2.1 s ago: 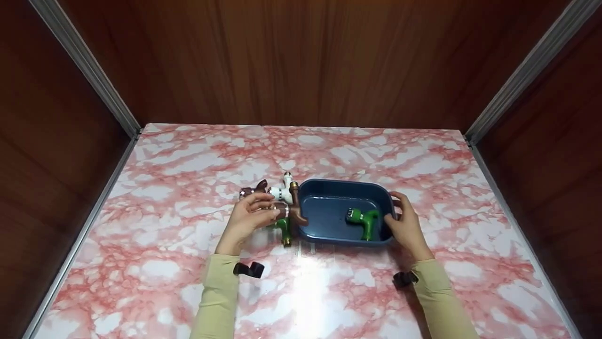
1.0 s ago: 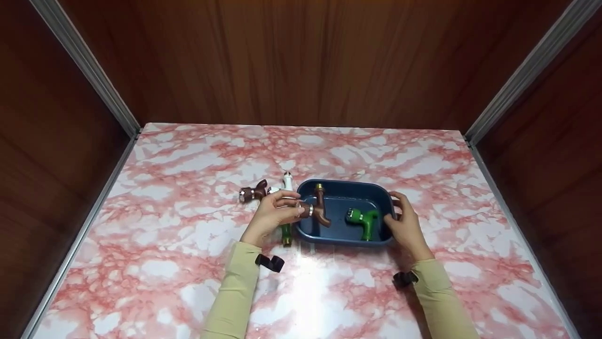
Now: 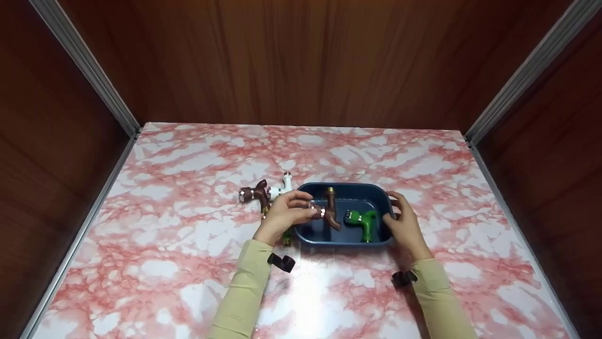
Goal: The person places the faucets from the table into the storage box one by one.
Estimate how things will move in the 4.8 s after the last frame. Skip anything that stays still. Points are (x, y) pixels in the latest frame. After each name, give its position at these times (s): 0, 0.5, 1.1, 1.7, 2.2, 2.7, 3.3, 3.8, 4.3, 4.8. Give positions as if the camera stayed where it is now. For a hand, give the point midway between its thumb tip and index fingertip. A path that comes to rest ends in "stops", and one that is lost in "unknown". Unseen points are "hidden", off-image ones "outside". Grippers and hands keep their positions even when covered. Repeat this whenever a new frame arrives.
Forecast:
brown faucet: (328, 212) (335, 215) (337, 220) (338, 224) stops
left hand: (319, 202) (329, 204) (333, 208) (334, 212) (334, 212) (332, 212) (334, 211) (334, 208) (334, 205) (331, 200)

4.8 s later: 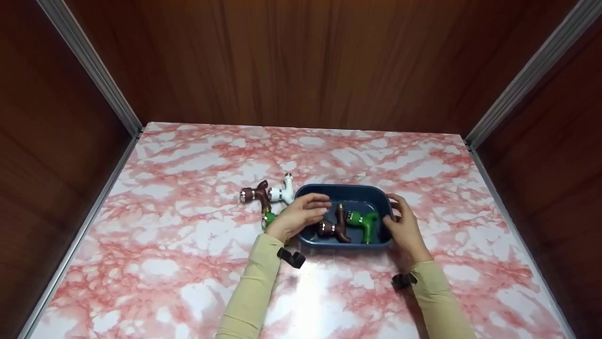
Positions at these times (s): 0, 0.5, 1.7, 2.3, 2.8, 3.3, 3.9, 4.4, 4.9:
left hand: (332, 201) (330, 198) (313, 193) (302, 190) (290, 188) (274, 183) (255, 177) (241, 176) (234, 177)

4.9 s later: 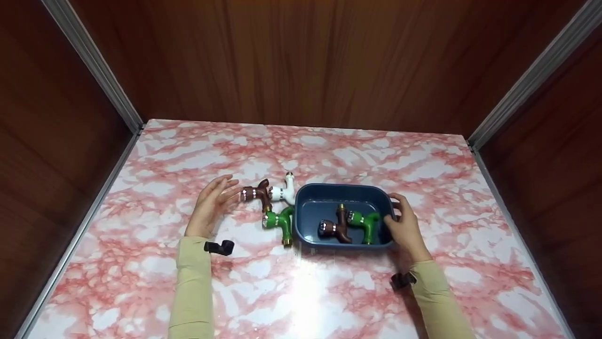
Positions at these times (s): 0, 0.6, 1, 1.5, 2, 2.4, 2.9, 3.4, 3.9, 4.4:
left hand: (235, 175) (235, 176) (237, 174) (237, 174) (245, 176) (249, 183) stops

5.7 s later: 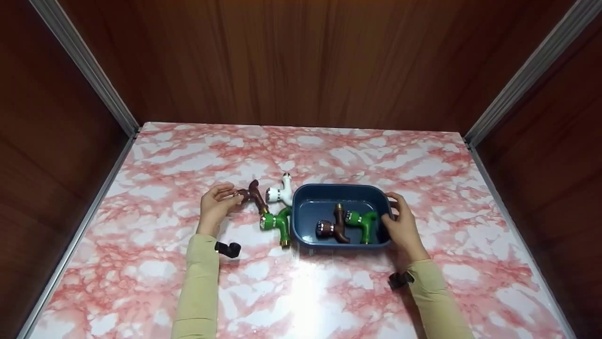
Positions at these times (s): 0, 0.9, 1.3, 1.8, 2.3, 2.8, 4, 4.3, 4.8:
brown faucet: (251, 194) (244, 195) (244, 193) (247, 190) (252, 187) (260, 185) (298, 191) (311, 192) (327, 197)
left hand: (243, 189) (234, 190) (234, 188) (236, 185) (240, 182) (247, 179) (286, 183) (298, 184) (315, 188)

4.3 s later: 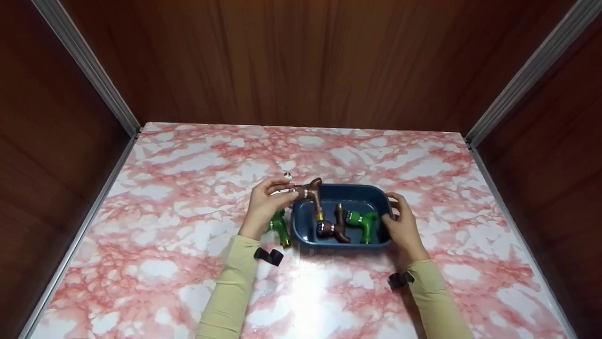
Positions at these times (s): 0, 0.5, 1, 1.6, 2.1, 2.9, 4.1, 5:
brown faucet: (311, 192) (328, 197) (339, 198) (348, 202) (356, 206) (362, 213) (364, 220) (364, 221)
left hand: (298, 184) (315, 188) (326, 189) (336, 192) (346, 196) (355, 202) (358, 214) (356, 212)

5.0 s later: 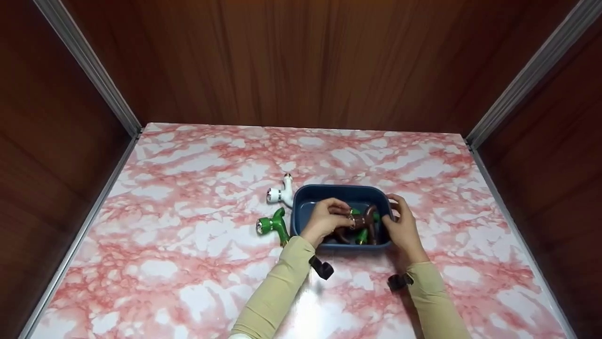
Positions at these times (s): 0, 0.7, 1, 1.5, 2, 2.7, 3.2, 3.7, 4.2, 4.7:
left hand: (356, 213) (352, 210) (352, 209) (348, 209) (341, 205) (333, 202) (327, 199) (324, 199) (317, 197) (309, 195)

